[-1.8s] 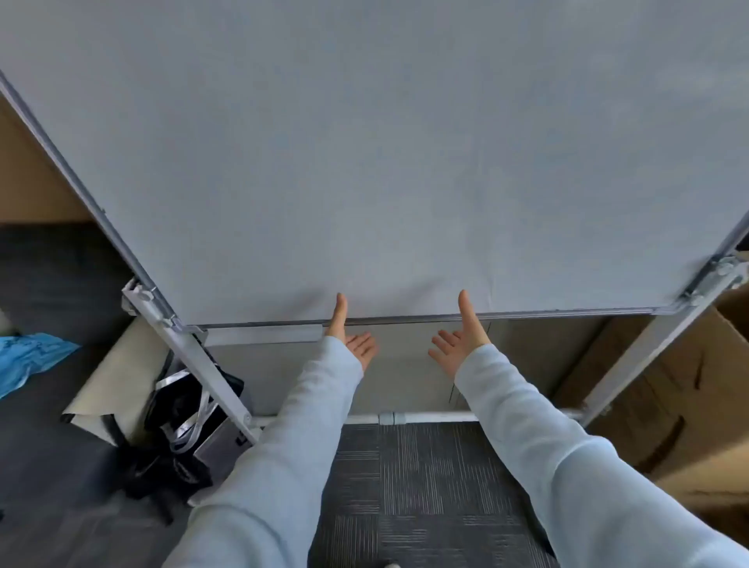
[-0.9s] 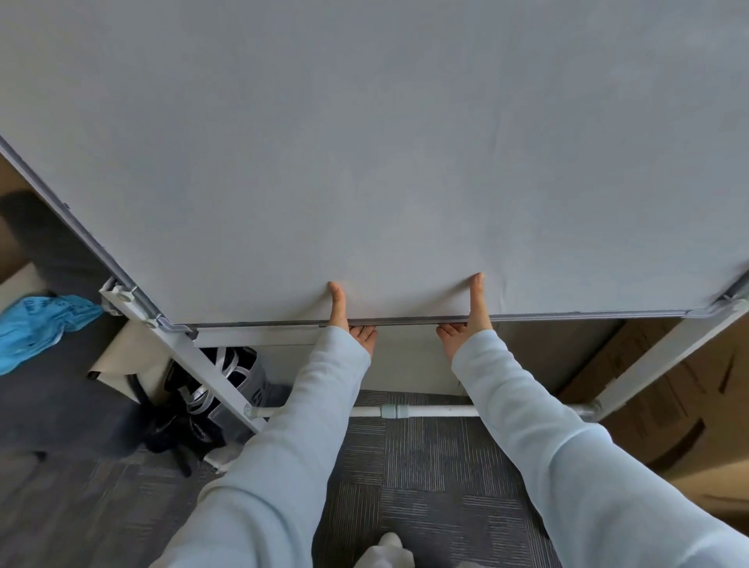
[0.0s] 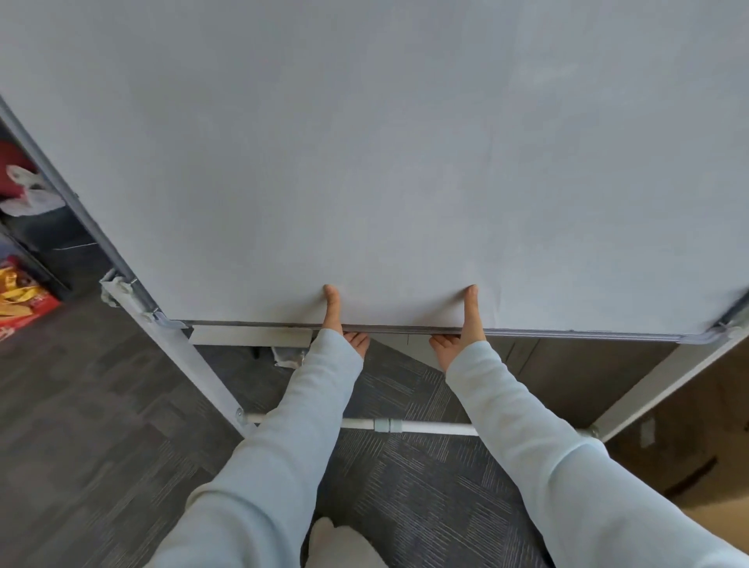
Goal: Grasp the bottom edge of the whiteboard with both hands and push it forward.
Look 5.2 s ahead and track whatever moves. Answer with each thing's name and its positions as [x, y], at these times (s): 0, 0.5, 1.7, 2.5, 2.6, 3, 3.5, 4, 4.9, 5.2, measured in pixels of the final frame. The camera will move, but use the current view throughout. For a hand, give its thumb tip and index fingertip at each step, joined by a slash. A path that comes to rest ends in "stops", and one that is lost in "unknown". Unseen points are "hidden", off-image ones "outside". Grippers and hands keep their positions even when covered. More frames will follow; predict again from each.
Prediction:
whiteboard on wheeled stand: [398, 162] [288, 170] outside outside outside outside outside outside outside outside
left hand: [332, 281]/[351, 315] [230, 289]/[265, 322] outside/[21, 310] outside outside outside outside outside outside outside
right hand: [468, 283]/[449, 323] [369, 286]/[366, 323] [86, 265]/[129, 303] outside outside outside outside outside outside outside

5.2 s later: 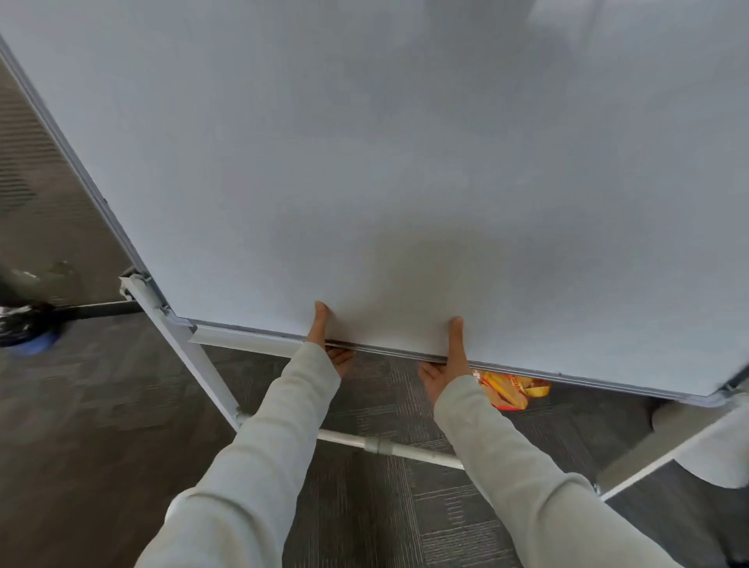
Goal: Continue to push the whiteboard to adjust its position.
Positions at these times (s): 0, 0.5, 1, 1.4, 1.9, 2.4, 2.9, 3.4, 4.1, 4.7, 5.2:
whiteboard on wheeled stand: [404, 176] [310, 152] [230, 137] [139, 141] [40, 141] outside outside outside outside outside outside
left hand: [324, 297]/[335, 332] [246, 262]/[263, 302] [169, 249]/[197, 290] [78, 247]/[118, 288] outside/[34, 282] outside outside outside outside outside outside
right hand: [455, 312]/[446, 345] [356, 268]/[361, 304] [269, 248]/[288, 283] [178, 242]/[209, 277] [86, 231]/[130, 266] [7, 229]/[39, 260] outside outside outside outside outside

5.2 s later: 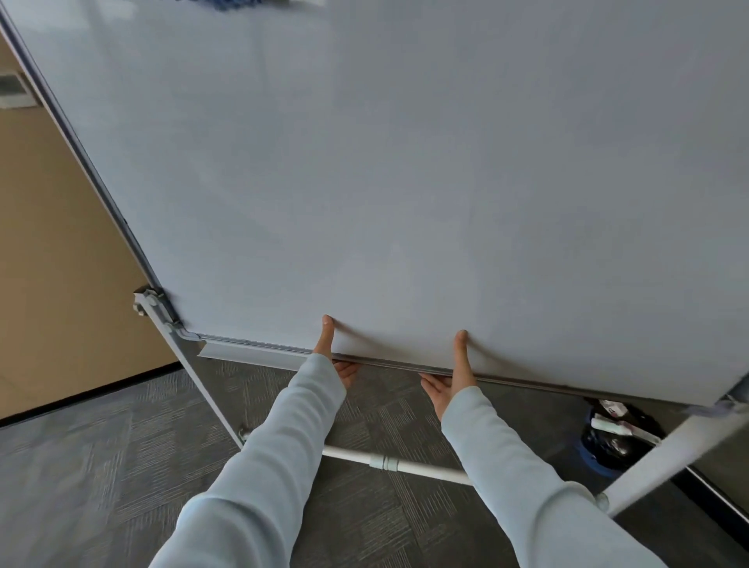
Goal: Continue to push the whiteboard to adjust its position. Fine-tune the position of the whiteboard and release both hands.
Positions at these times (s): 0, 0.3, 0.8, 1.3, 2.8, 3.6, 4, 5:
whiteboard on wheeled stand: [410, 183] [337, 181] [232, 165] [158, 161] outside outside outside outside
left hand: [330, 311]/[342, 351] [272, 300]/[293, 337] [176, 278]/[205, 316] [103, 265]/[138, 299] outside outside outside outside
right hand: [457, 328]/[440, 354] [387, 306]/[383, 333] [286, 277]/[290, 307] [212, 261]/[221, 290] outside/[2, 281] outside outside outside

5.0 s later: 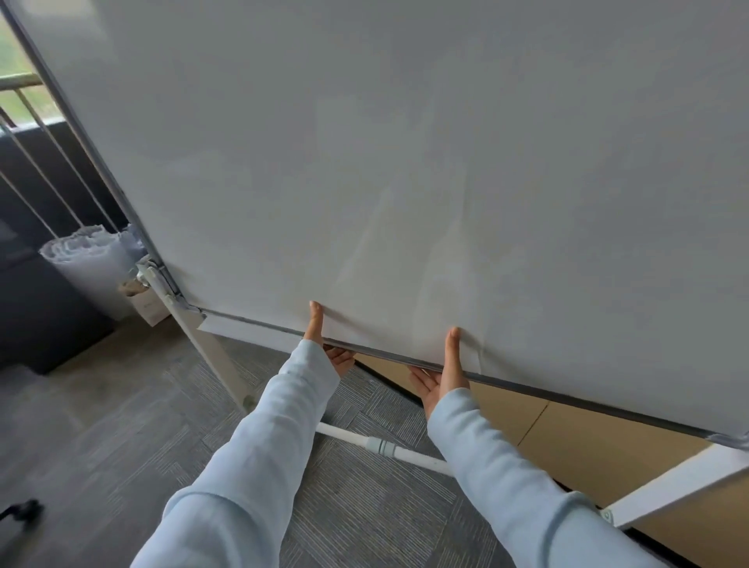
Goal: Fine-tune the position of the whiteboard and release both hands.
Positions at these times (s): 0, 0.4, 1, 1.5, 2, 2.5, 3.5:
whiteboard on wheeled stand: [410, 182] [326, 157] [243, 142] [216, 126] [209, 117] [201, 102] [208, 99]
left hand: [322, 294]/[344, 333] [251, 258]/[275, 299] [185, 228]/[211, 261] [165, 202]/[190, 235] [156, 182]/[178, 213] [154, 164]/[173, 192] [168, 163]/[183, 187]
right hand: [451, 327]/[429, 349] [352, 283]/[346, 306] [256, 233]/[274, 262] [223, 210]/[243, 240] [208, 193]/[229, 223] [188, 172]/[213, 200] [199, 170]/[218, 203]

